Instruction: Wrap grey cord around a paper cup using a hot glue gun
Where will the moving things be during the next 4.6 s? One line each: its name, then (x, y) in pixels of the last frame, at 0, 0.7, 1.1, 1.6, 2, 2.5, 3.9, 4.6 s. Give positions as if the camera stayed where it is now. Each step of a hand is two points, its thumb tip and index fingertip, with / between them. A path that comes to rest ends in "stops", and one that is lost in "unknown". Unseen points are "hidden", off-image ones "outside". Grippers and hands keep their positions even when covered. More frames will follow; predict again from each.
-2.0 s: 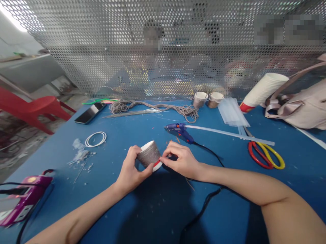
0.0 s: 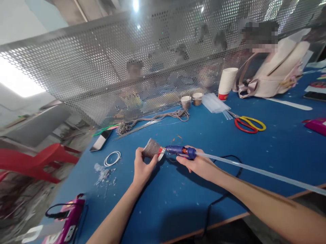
blue hot glue gun with glue stick: (180, 152) (179, 159) (179, 159) (183, 153) (184, 152) (182, 160) (176, 130) (176, 131)
grey cord strand: (189, 160) (189, 160) (189, 160) (189, 160) (189, 160) (189, 160) (189, 160) (185, 167)
right hand: (178, 158)/(182, 160) (177, 164)/(182, 165) (177, 164)/(182, 165) (179, 160)/(187, 164) (180, 158)/(190, 162) (178, 165)/(186, 168) (186, 134)/(188, 132) (168, 160)/(170, 157)

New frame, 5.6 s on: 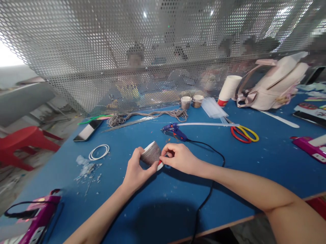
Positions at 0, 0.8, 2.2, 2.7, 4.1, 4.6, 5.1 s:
left hand: (156, 161)/(146, 158) (153, 160)/(146, 159) (140, 148)/(142, 144) (136, 143)/(141, 144) unknown
right hand: (162, 159)/(163, 160) (161, 158)/(165, 158) (158, 157)/(158, 145) (157, 157)/(157, 145) (161, 167)/(160, 152) unknown

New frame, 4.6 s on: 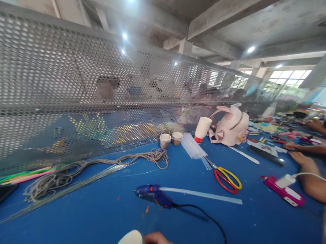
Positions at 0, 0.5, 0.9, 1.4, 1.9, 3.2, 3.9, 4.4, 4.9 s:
paper cup wrapped in grey cord: (129, 243) outside outside outside outside outside outside outside outside

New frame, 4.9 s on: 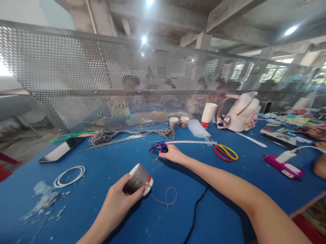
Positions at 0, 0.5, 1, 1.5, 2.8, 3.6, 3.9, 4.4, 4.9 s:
blue hot glue gun with glue stick: (159, 147) (162, 152) (160, 167) (164, 177) (169, 190) (168, 195) (169, 194) (169, 194) (171, 184)
left hand: (144, 186)/(136, 189) (142, 183)/(136, 184) (140, 182)/(133, 177) (140, 183)/(131, 176) (142, 186)/(137, 174) stops
right hand: (160, 155)/(159, 153) (162, 160)/(162, 160) (163, 177)/(159, 171) (165, 188)/(165, 184) (165, 195)/(170, 196) (167, 199)/(170, 198) (167, 199)/(171, 199) (168, 198)/(173, 198) (168, 191)/(176, 194)

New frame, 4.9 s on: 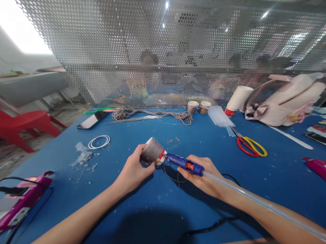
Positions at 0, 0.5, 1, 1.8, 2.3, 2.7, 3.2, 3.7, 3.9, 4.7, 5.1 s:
blue hot glue gun with glue stick: (184, 164) (185, 164) (187, 162) (188, 158) (193, 141) (175, 128) (177, 131) (171, 140) (171, 140) (175, 131) (175, 132)
left hand: (154, 163)/(153, 151) (154, 163)/(153, 150) (153, 163)/(152, 151) (152, 163)/(151, 150) (152, 159)/(149, 146) stops
right hand: (180, 169)/(188, 174) (181, 168)/(190, 173) (182, 167)/(192, 172) (183, 164)/(191, 168) (187, 147)/(187, 154) (173, 134)/(173, 134) (178, 136)/(180, 133) (159, 165)/(163, 151) (162, 157)/(165, 147) (179, 123)/(183, 126) (179, 128)/(185, 129)

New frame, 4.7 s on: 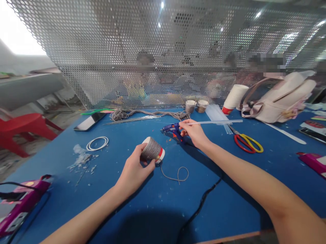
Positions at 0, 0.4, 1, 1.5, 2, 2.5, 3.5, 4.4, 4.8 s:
paper cup wrapped in grey cord: (153, 150) (153, 149) (150, 148) (153, 158) (154, 160) (154, 159) (154, 159) (154, 159) (156, 157)
grey cord strand: (176, 179) (176, 179) (170, 180) (162, 163) (163, 163) (163, 162) (164, 160) (175, 173) hidden
left hand: (154, 159)/(150, 147) (153, 159)/(150, 146) (151, 158)/(147, 144) (158, 164)/(156, 151) (160, 165)/(157, 154) (161, 164)/(156, 156) (160, 163)/(155, 155) (144, 151)/(145, 160) (147, 156)/(151, 148)
right hand: (178, 123)/(182, 125) (177, 127)/(183, 128) (155, 162)/(157, 157) (164, 161)/(163, 164) (164, 160)/(164, 164) (164, 160)/(166, 164) (165, 160)/(167, 163) (160, 165)/(161, 153) (159, 171)/(161, 146)

